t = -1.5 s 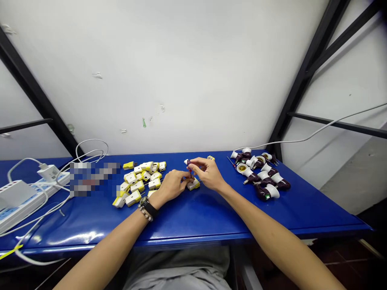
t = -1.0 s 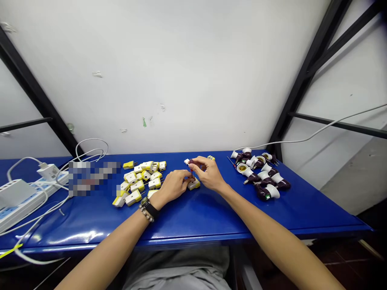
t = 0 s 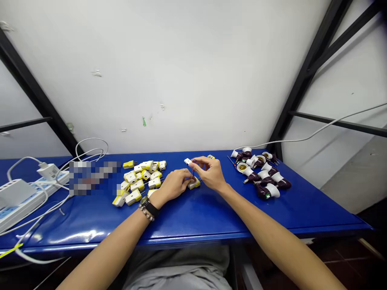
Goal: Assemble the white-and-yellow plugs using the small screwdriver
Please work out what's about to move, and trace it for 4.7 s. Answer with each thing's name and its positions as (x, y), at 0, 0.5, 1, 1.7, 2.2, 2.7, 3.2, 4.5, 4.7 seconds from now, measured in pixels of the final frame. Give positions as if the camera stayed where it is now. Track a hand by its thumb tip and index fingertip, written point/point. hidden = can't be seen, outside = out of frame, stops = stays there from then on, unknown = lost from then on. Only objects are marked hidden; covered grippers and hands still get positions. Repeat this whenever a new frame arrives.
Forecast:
small screwdriver: (193, 169) (193, 169) (195, 168) (213, 154) (211, 157) (209, 161) (207, 164) (200, 174) (200, 174)
white-and-yellow plug: (194, 184) (193, 183) (194, 183) (180, 166) (146, 160) (148, 154) stops
white-and-yellow plug: (210, 157) (210, 157) (210, 157) (210, 157) (210, 159) (209, 160) (200, 169) (189, 178) (189, 179)
white plug cover: (187, 161) (187, 161) (187, 161) (187, 161) (187, 161) (187, 161) (189, 161) (189, 178) (189, 178)
left hand: (191, 179)/(195, 183) (191, 180)/(195, 183) (192, 180)/(195, 183) (177, 170)/(179, 165) (149, 161)/(145, 157) (151, 162)/(147, 156) (179, 165)/(190, 159) (189, 182)/(189, 180) (189, 183)/(190, 179)
right hand: (189, 163)/(188, 161) (190, 163)/(187, 162) (190, 161)/(190, 162) (210, 155)/(208, 153) (209, 163)/(211, 157) (206, 163)/(209, 158) (197, 174)/(202, 166) (190, 189)/(195, 180) (190, 189)/(196, 180)

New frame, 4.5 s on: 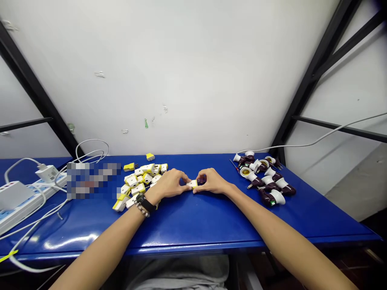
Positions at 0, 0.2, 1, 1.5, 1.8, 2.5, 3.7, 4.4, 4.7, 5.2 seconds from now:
left hand: (191, 187)/(191, 184) (192, 188)/(192, 184) (181, 188)/(189, 178) (183, 188)/(189, 183) (185, 190)/(190, 182) (189, 187)/(193, 183) (190, 189)/(193, 184) (190, 189)/(193, 187) (193, 189)/(197, 188) (177, 175)/(181, 171)
right hand: (192, 193)/(197, 184) (192, 194)/(198, 185) (194, 193)/(194, 183) (194, 193)/(193, 184) (194, 193)/(194, 183) (194, 193)/(193, 183) (194, 195)/(192, 185) (193, 196)/(191, 187) (194, 195)/(192, 186) (194, 185)/(195, 176)

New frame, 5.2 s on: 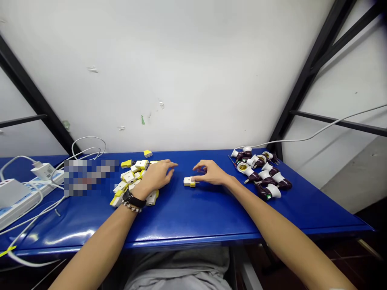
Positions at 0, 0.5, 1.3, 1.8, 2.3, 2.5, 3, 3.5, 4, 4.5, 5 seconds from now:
small screwdriver: (202, 169) (203, 165) (203, 166) (203, 165) (212, 157) (211, 157) (202, 161) (199, 160) (198, 160) (198, 162) (199, 164)
left hand: (175, 171)/(179, 167) (171, 178)/(174, 178) (171, 176)/(174, 175) (177, 176)/(179, 177) (176, 177)/(178, 178) (177, 173)/(179, 175) (184, 171)/(183, 174) (185, 170)/(187, 168) (185, 171)/(186, 166) (189, 179)/(190, 168) (189, 187)/(190, 176)
right hand: (191, 180)/(192, 172) (194, 169)/(195, 167) (195, 169)/(196, 168) (195, 165)/(195, 166) (204, 151)/(202, 156) (208, 146)/(204, 153) (211, 144)/(205, 153) (210, 146)/(204, 154) (207, 147)/(202, 154) (207, 146)/(202, 154) (201, 152)/(198, 159)

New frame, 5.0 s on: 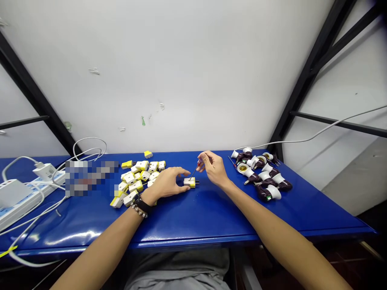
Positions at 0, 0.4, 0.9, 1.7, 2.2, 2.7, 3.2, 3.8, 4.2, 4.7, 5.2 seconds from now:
small screwdriver: (198, 165) (196, 167) (194, 170) (194, 169) (192, 171) (191, 172) (192, 170) (193, 169) (202, 160) (202, 171) (209, 172)
white-and-yellow plug: (190, 182) (190, 183) (193, 187) (193, 187) (192, 189) (193, 187) (192, 182) (193, 185) (191, 183) (168, 173) (164, 172)
white plug cover: (189, 180) (189, 181) (191, 184) (192, 185) (191, 187) (192, 184) (192, 181) (193, 182) (190, 181) (166, 172) (164, 171)
left hand: (189, 187)/(190, 176) (189, 187)/(191, 179) (194, 187)/(195, 181) (195, 178)/(193, 182) (192, 179)/(195, 184) (191, 180)/(194, 185) (188, 179)/(191, 183) (193, 183)/(195, 184) (190, 185)/(194, 179) (170, 172)/(167, 170) (198, 190)/(197, 176)
right hand: (201, 153)/(198, 159) (197, 156)/(195, 163) (189, 161)/(193, 167) (188, 163)/(191, 161) (189, 164)/(189, 161) (188, 166)/(187, 162) (186, 168)/(186, 165) (187, 163)/(193, 163) (195, 161)/(196, 163) (202, 173)/(200, 170) (195, 178)/(189, 171)

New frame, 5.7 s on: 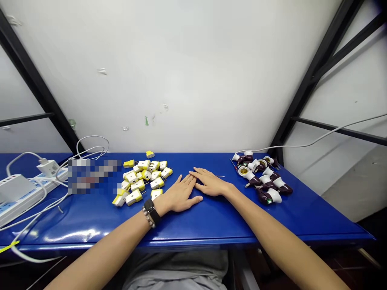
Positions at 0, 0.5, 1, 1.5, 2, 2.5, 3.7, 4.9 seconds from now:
small screwdriver: (216, 176) (201, 174) (208, 159) (198, 167) (195, 168) (195, 167) (194, 169) (198, 163)
white-and-yellow plug: (157, 194) (157, 197) (192, 184) (193, 183) (193, 184) stops
white plug cover: (156, 193) (156, 196) (191, 183) (192, 182) (192, 183) stops
left hand: (203, 199)/(199, 179) (158, 200)/(159, 191) (188, 188)/(196, 180) (190, 187)/(196, 181) (195, 176)/(198, 179) (195, 177)/(195, 180) (193, 178)/(196, 181) (192, 179)/(193, 176)
right hand: (194, 185)/(190, 172) (201, 175)/(202, 176) (204, 156)/(204, 156) (195, 163)/(195, 162) (192, 164)/(194, 165) (193, 161)/(190, 161) (192, 162)/(189, 164) (197, 157)/(194, 160)

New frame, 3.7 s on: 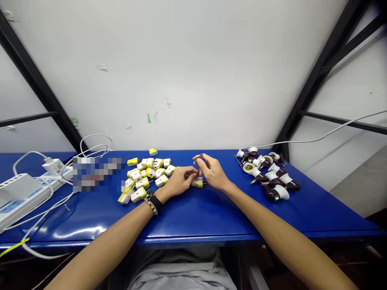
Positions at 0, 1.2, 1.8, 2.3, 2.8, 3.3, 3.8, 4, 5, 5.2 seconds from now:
small screwdriver: (200, 166) (203, 160) (203, 169) (207, 175) (224, 167) (223, 159) (211, 160) (204, 170) (198, 172) (198, 171)
white-and-yellow plug: (197, 183) (197, 184) (197, 184) (201, 185) (220, 174) (226, 173) stops
white-and-yellow plug: (161, 180) (161, 180) (161, 180) (161, 180) (161, 180) (163, 181) (192, 193) (195, 189) stops
left hand: (198, 175)/(200, 178) (196, 176)/(198, 173) (184, 178)/(189, 177) (198, 182)/(198, 178) (196, 177)/(197, 172) (166, 183)/(164, 177) (199, 202)/(196, 188) (201, 196)/(200, 182) (197, 183)/(195, 187) (196, 181)/(199, 183)
right hand: (197, 159)/(193, 161) (202, 154)/(199, 157) (197, 172)/(197, 172) (203, 191)/(204, 184) (223, 180)/(222, 171) (216, 159)/(216, 161) (208, 154)/(208, 161) (200, 162)/(202, 167) (194, 167)/(194, 170) (196, 165)/(190, 168)

